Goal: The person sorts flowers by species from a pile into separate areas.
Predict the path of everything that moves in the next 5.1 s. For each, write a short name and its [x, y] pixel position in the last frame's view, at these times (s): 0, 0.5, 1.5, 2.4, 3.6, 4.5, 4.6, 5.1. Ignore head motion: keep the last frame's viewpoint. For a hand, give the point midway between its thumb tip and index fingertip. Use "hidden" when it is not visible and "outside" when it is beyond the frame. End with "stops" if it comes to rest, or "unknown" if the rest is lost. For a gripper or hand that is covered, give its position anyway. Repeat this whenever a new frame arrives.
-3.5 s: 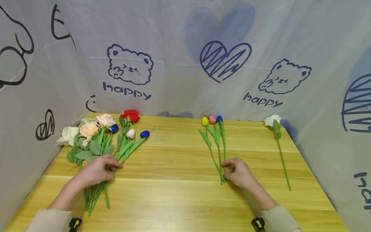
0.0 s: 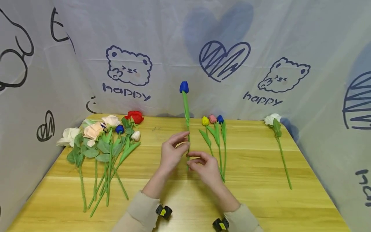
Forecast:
blue tulip with narrow leaves: [187, 119] [197, 118] [223, 135] [223, 140] stops
pale pink rose: [110, 156] [110, 156] [110, 156] [110, 156] [105, 160] [110, 156] [110, 156] [105, 150]
left hand: [188, 137] [179, 137] [115, 153] [115, 165] [114, 165] [115, 163] [115, 162] [114, 154]
right hand: [187, 157] [196, 154] [222, 157] [220, 162] [220, 162] [220, 162] [220, 162] [221, 158]

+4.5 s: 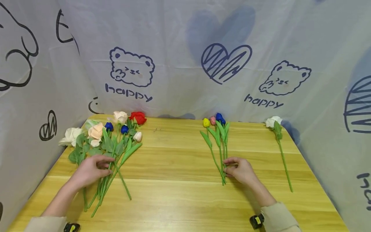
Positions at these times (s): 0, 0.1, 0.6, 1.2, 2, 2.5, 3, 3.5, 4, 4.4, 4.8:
pale pink rose: [115, 155] [115, 154] [112, 147] [112, 132] [164, 123] [189, 124] [191, 127] [196, 125] [224, 130] [248, 135] [267, 143]
left hand: [117, 163] [116, 163] [116, 154] [117, 144] [165, 134] [189, 136] [191, 139] [187, 138] [162, 137] [137, 139] [123, 151]
right hand: [221, 164] [221, 163] [222, 159] [223, 157] [201, 155] [188, 158] [189, 160] [195, 158] [220, 159] [241, 162] [261, 168]

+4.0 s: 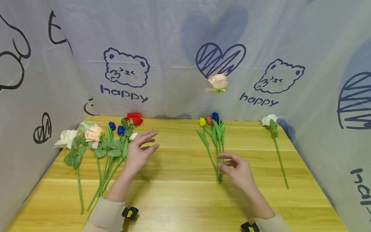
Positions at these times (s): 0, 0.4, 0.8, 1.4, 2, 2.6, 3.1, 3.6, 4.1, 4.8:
pale pink rose: [220, 129] [243, 133] [262, 141] [268, 150] stops
peach rose with leaves: [117, 153] [117, 153] [117, 153] [117, 153] [115, 153] [113, 154] [110, 155] [109, 151] [116, 147] [141, 137]
blue tulip with spread leaves: [110, 150] [110, 150] [110, 150] [110, 150] [110, 150] [110, 150] [110, 146] [108, 140] [109, 137] [129, 128]
left hand: [158, 137] [133, 140] [119, 152] [129, 159] [135, 161] [132, 160] [130, 159] [135, 153] [147, 150] [171, 146]
right hand: [216, 158] [237, 160] [257, 166] [270, 171] [270, 171] [270, 171] [267, 164] [231, 154] [194, 157] [175, 162]

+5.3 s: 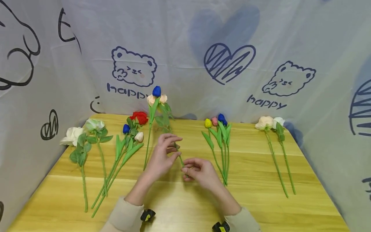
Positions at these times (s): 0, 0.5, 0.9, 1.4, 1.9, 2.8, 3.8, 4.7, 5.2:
peach rose with leaves: [170, 132] [171, 130] [173, 127] [190, 126] [237, 132] [284, 147] [280, 148] [279, 147] [275, 150]
blue tulip with spread leaves: [151, 123] [147, 125] [148, 142] [148, 142] [148, 142] [148, 142] [146, 143] [151, 145] [151, 144]
left hand: [180, 144] [174, 140] [177, 140] [176, 141] [149, 142] [148, 152] [146, 157] stops
right hand: [182, 164] [180, 165] [181, 164] [196, 165] [237, 168] [288, 174] [280, 175] [279, 174] [278, 166]

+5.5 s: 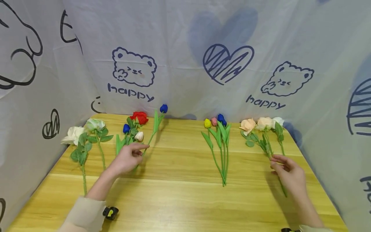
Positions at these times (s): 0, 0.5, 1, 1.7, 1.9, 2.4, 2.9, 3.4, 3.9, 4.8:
blue tulip with spread leaves: [154, 135] [165, 114] [178, 111] [179, 113] [179, 112] [193, 117] [214, 130] [220, 143] stops
left hand: [146, 150] [165, 136] [178, 135] [180, 135] [181, 136] [174, 139] [146, 144] [126, 158] [121, 169] [125, 170]
right hand: [265, 156] [228, 146] [186, 152] [179, 153] [181, 153] [194, 154] [214, 161] [225, 169] stops

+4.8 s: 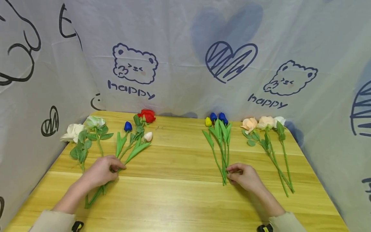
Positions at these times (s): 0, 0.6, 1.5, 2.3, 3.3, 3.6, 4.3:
pale pink tulip: [125, 164] [124, 163] [130, 151] [174, 133] [185, 136] [189, 133] [216, 133]
left hand: [125, 169] [125, 169] [132, 153] [174, 139] [185, 140] [186, 140] [154, 139]
right hand: [223, 170] [224, 170] [225, 161] [191, 158] [184, 161] [187, 158] [213, 155]

